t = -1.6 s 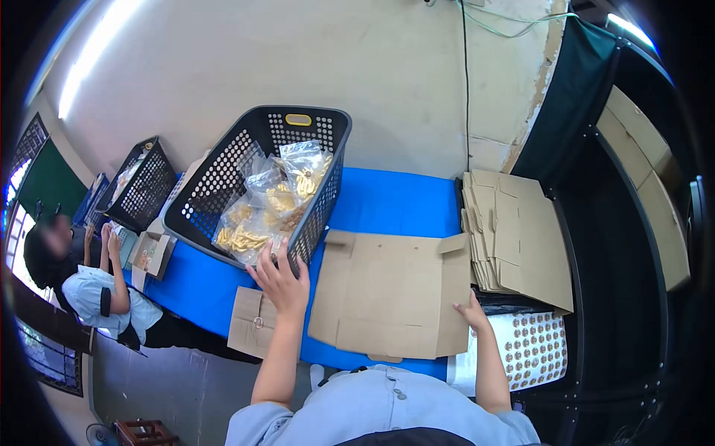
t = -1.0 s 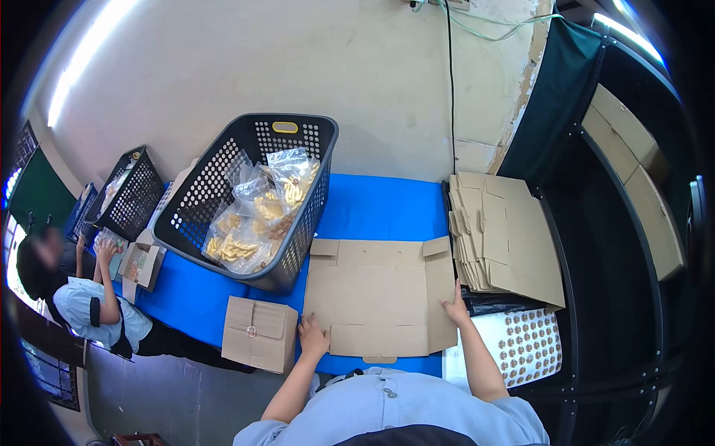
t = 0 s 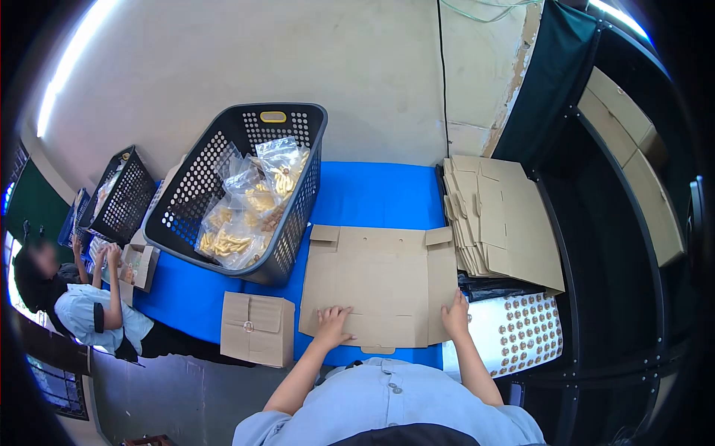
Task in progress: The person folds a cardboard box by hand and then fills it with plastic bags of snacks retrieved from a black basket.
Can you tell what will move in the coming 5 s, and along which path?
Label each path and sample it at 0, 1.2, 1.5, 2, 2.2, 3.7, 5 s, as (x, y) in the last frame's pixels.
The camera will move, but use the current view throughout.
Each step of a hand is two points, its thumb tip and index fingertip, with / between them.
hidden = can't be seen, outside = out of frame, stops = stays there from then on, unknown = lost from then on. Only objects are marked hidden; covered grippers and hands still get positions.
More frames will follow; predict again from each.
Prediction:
brown cardboard folding box: (379, 289) (377, 287) (373, 295) (372, 278) (366, 265) (369, 245) (377, 254)
left hand: (352, 340)/(350, 309) (326, 358)/(339, 353) (333, 358)/(341, 358) (332, 359)/(343, 357) (335, 361)/(346, 356) (337, 341)/(330, 320) (329, 332)/(315, 314)
right hand: (444, 307)/(459, 289) (446, 298)/(444, 293) (456, 285)/(447, 284) (463, 224)/(455, 214) (463, 214)/(449, 200) (415, 276)/(411, 261) (448, 333)/(454, 311)

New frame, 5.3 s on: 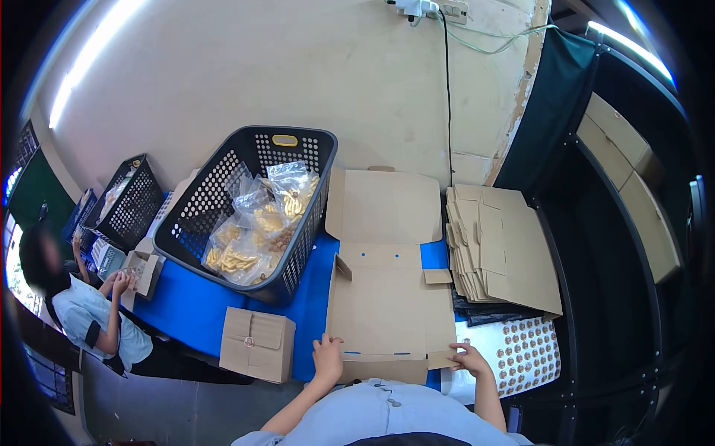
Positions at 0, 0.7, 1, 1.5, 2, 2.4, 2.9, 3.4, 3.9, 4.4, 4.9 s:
left hand: (337, 358)/(340, 343) (345, 374)/(348, 339) (340, 363)/(344, 340) (328, 355)/(337, 341) (337, 359)/(346, 352) (333, 359)/(342, 356) (333, 357)/(346, 341) (346, 348)/(331, 320) (353, 354)/(360, 335) (351, 359)/(354, 357) (336, 326)/(339, 308)
right hand: (450, 358)/(450, 348) (415, 361)/(415, 355) (405, 376)/(406, 358) (418, 379)/(404, 367) (427, 358)/(419, 353) (465, 329)/(464, 324) (448, 343)/(438, 344) (431, 357)/(440, 333) (402, 357)/(395, 349) (403, 357)/(403, 355) (418, 336)/(419, 327)

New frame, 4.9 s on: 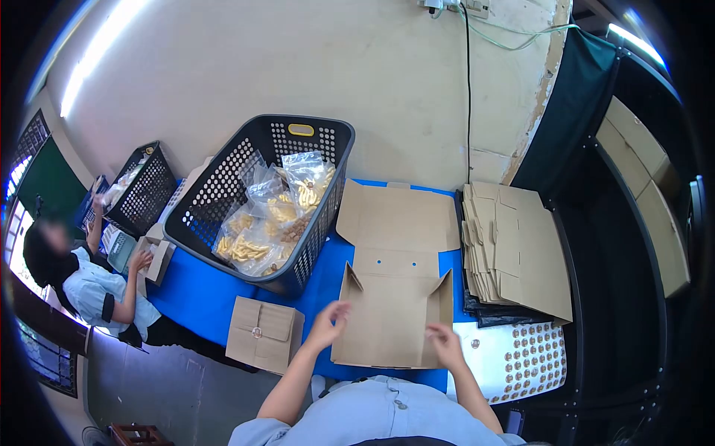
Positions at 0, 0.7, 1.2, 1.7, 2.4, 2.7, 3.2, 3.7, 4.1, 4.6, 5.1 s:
clear zip bag of brown square snacks with round sticker: hidden hidden (291, 233) (291, 233) (291, 233) (291, 233) (291, 233) (290, 231) (283, 227) (190, 183) (322, 261)
left hand: (346, 320)/(350, 302) (352, 330)/(341, 309) (348, 322)/(341, 302) (306, 295)/(305, 289) (261, 298)/(235, 278) (266, 295)/(238, 277) (265, 293)/(237, 271) (247, 221)/(243, 223) (241, 228)/(235, 235) (209, 202)/(206, 190) (314, 289)/(318, 280)
right hand: (429, 335)/(430, 326) (438, 342)/(443, 325) (441, 339)/(446, 322) (438, 335)/(446, 320) (323, 312)/(320, 287) (305, 315)/(303, 288) (318, 277)/(313, 266) (279, 226)/(269, 206) (271, 215)/(274, 210) (203, 208)/(209, 193) (332, 276)/(331, 260)

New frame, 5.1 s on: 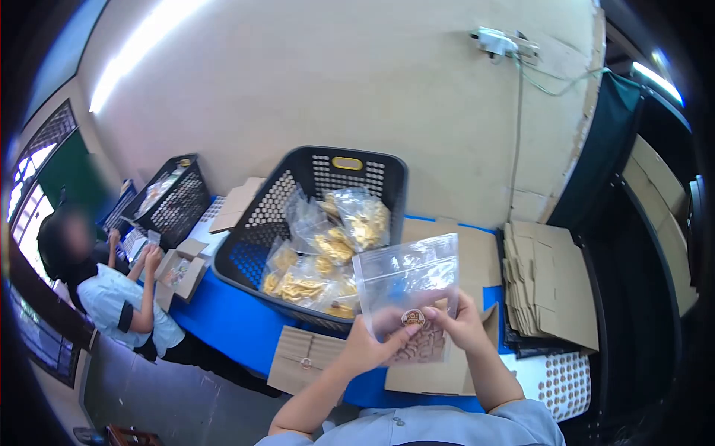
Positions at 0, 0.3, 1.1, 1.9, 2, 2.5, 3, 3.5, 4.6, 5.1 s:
clear zip bag of brown square snacks with round sticker: (409, 299) (452, 330) (489, 343) (483, 343) (482, 343) (496, 353) (485, 360) (489, 350) (498, 366) (487, 331)
left hand: (408, 327)/(410, 318) (458, 345)/(456, 349) (489, 360)/(485, 358) (487, 353)/(485, 354) (484, 350)/(483, 352) (498, 378)/(498, 363) (482, 351)/(486, 353) (461, 353)/(464, 342) (498, 372)/(491, 373) (488, 384)/(485, 348)
right hand: (427, 314)/(423, 298) (464, 343)/(463, 336) (507, 357)/(504, 353) (500, 356)/(502, 344) (499, 353)/(502, 342) (514, 351)/(508, 349) (510, 356)/(496, 357) (504, 353)/(495, 346) (514, 355)/(504, 357) (501, 363)/(486, 348)

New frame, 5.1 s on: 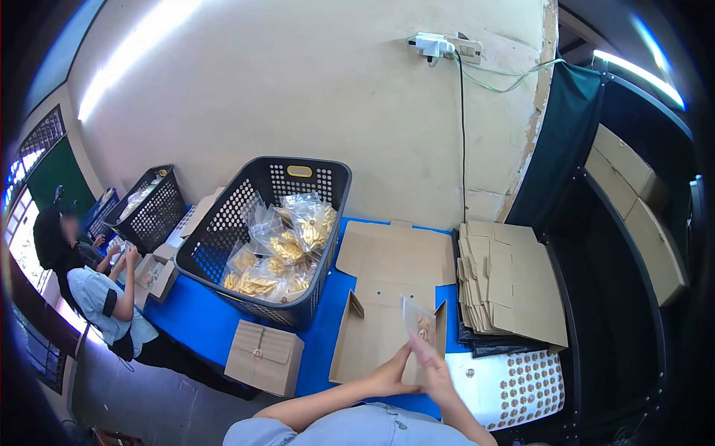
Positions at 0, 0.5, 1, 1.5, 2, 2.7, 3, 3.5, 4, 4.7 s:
clear zip bag of brown square snacks with round sticker: (419, 323) (397, 318) (488, 300) (483, 306) (553, 314) (396, 335) (403, 343) (412, 350) (374, 358) (355, 351)
left hand: (421, 377)/(417, 340) (385, 333)/(395, 326) (390, 354)/(395, 344) (385, 353)/(388, 344) (377, 346)/(377, 338) (389, 346)/(387, 341) (392, 351)/(392, 348) (406, 373)/(402, 356) (345, 346)/(337, 326) (217, 259)/(201, 243)
right hand: (425, 353)/(412, 338) (452, 330)/(438, 324) (530, 318)/(527, 309) (518, 328)/(513, 321) (543, 343)/(536, 331) (413, 358)/(421, 342) (407, 352)/(414, 336) (418, 350)/(423, 340) (381, 367)/(397, 346) (346, 282)/(348, 261)

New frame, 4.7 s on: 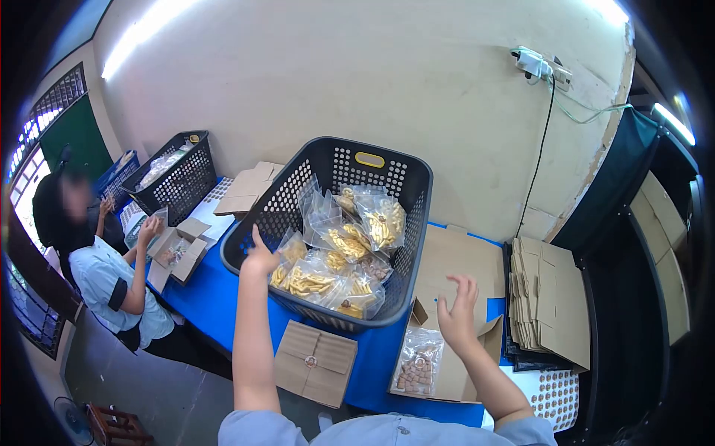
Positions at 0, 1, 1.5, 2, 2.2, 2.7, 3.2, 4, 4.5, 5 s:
clear zip bag of yellow snacks: (288, 252) (279, 242) (281, 228) stops
clear zip bag of colourful candies: hidden hidden hidden hidden hidden hidden hidden (326, 219) (329, 215) (320, 240)
left hand: (274, 252)/(253, 229) (266, 222)/(258, 224) (266, 214)/(267, 219) (262, 215)/(264, 218) (264, 213)/(266, 217) (267, 214)/(269, 216) (269, 213)/(271, 218) (269, 216)/(272, 220) (265, 212)/(270, 216) (265, 212)/(271, 216)
right hand: (445, 299)/(453, 278) (293, 261)/(292, 251) (343, 237)/(343, 227) (349, 233)/(345, 229) (362, 234)/(361, 230) (347, 244)/(335, 241) (350, 223)/(345, 218) (342, 237)/(339, 234) (376, 220)/(379, 219) (340, 241)/(343, 238)

